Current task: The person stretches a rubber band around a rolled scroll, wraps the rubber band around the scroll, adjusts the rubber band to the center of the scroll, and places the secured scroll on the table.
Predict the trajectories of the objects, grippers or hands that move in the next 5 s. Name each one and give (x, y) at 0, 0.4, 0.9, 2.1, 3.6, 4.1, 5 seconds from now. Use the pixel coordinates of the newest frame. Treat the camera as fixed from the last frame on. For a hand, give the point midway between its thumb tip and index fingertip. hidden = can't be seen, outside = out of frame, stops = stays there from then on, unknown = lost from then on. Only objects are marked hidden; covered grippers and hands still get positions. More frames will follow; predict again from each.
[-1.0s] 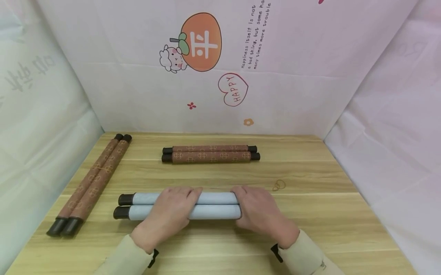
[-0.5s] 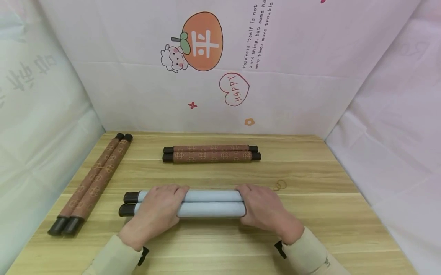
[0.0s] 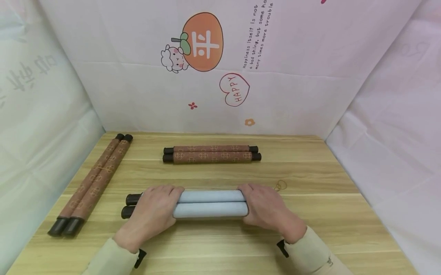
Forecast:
light blue rolled scroll: (201, 205) (200, 205) (200, 206) (198, 207) (203, 214) stops
left hand: (182, 202) (182, 202) (183, 202) (183, 204) (190, 209) stops
right hand: (246, 204) (247, 204) (245, 203) (248, 204) (230, 215) (240, 210) (241, 215)

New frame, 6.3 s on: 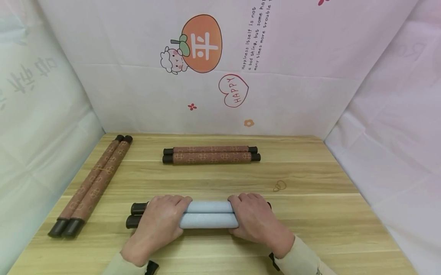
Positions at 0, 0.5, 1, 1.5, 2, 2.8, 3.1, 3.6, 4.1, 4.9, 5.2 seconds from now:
right hand: (234, 217) (231, 219) (233, 215) (245, 212) (244, 214) (240, 216) (237, 216) (236, 217) (233, 218) (230, 218) (237, 216)

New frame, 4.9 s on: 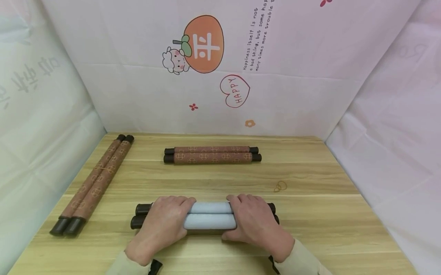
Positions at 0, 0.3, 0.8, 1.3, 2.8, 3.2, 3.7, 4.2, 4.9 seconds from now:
right hand: (231, 218) (238, 216) (242, 216) (240, 215) (230, 216) (236, 215) (238, 213) (239, 212) (240, 216)

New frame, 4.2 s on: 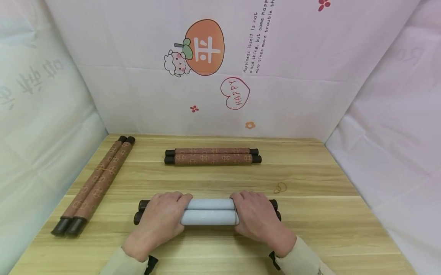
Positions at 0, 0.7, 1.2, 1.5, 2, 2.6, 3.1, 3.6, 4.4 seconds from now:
left hand: (189, 209) (191, 210) (192, 210) (193, 211) (196, 211) (195, 211) (196, 213) (196, 215) (193, 210)
right hand: (239, 212) (240, 216) (236, 216) (234, 217) (230, 218) (229, 218) (226, 219) (223, 220) (236, 217)

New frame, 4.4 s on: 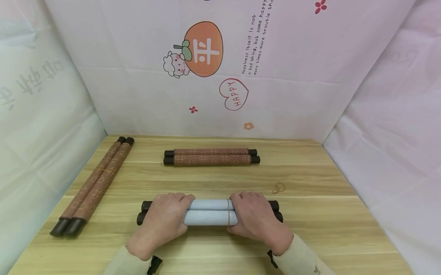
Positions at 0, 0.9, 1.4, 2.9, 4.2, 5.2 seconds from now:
light blue rolled scroll: (210, 212) (211, 214) (214, 216) (217, 216) (214, 212) (220, 215)
left hand: (192, 210) (194, 212) (195, 214) (200, 214) (197, 210) (201, 212)
right hand: (235, 216) (230, 219) (225, 220) (218, 219) (236, 216) (225, 219)

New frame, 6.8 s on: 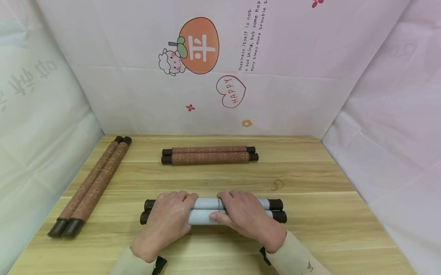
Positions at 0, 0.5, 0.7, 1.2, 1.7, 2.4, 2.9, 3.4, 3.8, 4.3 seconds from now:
light blue rolled scroll: (214, 211) (213, 212) (213, 212) (214, 209) (214, 206) (213, 207) (211, 208) (192, 196) (167, 183) (140, 172)
thin brown rubber band: (219, 209) (219, 212) (220, 212) (220, 208) (221, 206) (220, 206) (218, 207) (198, 193) (174, 178) (146, 165)
left hand: (197, 208) (197, 208) (197, 210) (201, 211) (201, 208) (200, 209) (198, 211) (179, 203) (158, 193) (136, 184)
right hand: (219, 207) (225, 215) (227, 215) (229, 211) (229, 207) (227, 208) (223, 208) (233, 191) (240, 187) (243, 186)

